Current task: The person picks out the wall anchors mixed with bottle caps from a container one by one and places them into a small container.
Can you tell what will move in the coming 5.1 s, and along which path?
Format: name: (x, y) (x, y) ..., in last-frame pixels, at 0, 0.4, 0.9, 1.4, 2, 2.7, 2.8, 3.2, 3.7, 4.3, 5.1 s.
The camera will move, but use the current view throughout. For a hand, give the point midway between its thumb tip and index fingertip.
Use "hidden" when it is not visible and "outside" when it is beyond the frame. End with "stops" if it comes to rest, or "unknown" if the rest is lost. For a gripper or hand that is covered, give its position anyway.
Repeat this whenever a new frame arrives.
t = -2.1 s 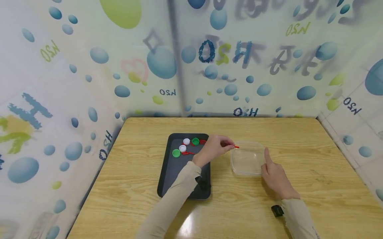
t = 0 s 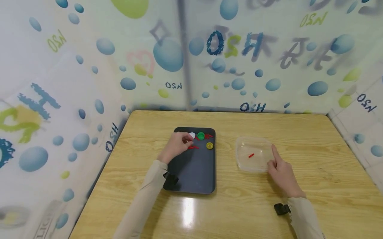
red wall anchor: hidden hidden hidden hidden (189, 146) (190, 144) (192, 142) (198, 140) (210, 137) (225, 137) (248, 145)
left hand: (190, 142) (188, 145) (188, 145) (188, 147) (187, 146) (189, 144) (190, 144) (195, 140) (206, 139) (223, 138) (245, 145)

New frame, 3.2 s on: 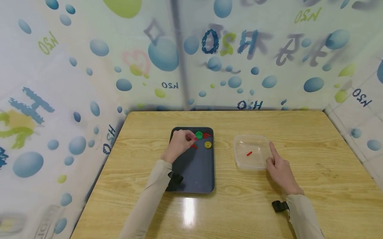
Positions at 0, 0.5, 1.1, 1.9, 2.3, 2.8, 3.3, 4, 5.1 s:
red wall anchor: (196, 139) (207, 137) (223, 136) (246, 143) (255, 149) (256, 158) stops
left hand: (193, 140) (204, 138) (220, 137) (243, 144) (253, 149) (250, 148) (241, 142) (223, 138) (193, 140)

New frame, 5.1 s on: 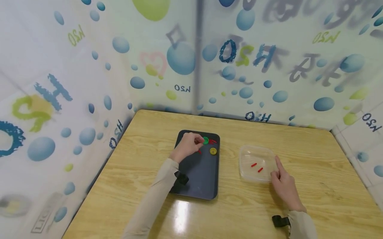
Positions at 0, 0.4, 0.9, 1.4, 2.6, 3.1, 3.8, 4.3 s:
red wall anchor: hidden hidden (196, 150) (195, 148) (212, 145) (228, 146) (245, 151) (255, 155)
left hand: (201, 144) (195, 148) (193, 150) (193, 150) (209, 147) (225, 147) (243, 152) (253, 156)

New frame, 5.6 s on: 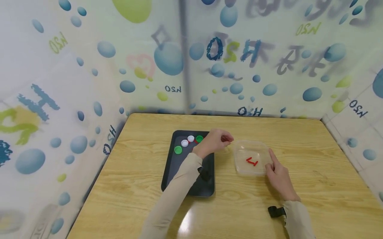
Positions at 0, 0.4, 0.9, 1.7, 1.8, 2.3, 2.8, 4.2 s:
red wall anchor: (196, 150) (196, 150) (196, 150) (196, 150) (196, 150) (196, 149) (196, 148) (220, 140)
left hand: (229, 142) (217, 139) (203, 140) (194, 147) (193, 148) (192, 149) (193, 147) (216, 140)

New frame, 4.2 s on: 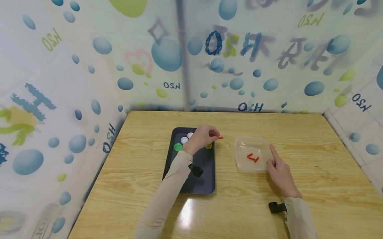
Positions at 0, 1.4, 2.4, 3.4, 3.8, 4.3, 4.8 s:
red wall anchor: (220, 137) (247, 144) (254, 155) stops
left hand: (216, 137) (244, 144) (242, 143) (204, 136) (191, 134) (187, 135) (185, 134)

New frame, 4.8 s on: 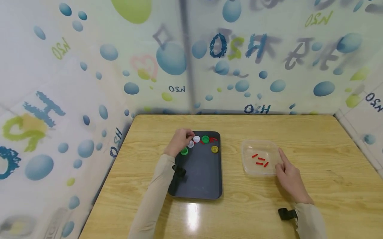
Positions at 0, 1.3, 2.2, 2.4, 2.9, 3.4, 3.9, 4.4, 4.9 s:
red wall anchor: (194, 141) (194, 140) (201, 135) (205, 134) (219, 135) (232, 138) (242, 140) (250, 145) (252, 155)
left hand: (191, 137) (193, 140) (201, 135) (205, 135) (218, 135) (232, 137) (241, 141) (249, 146) (255, 148)

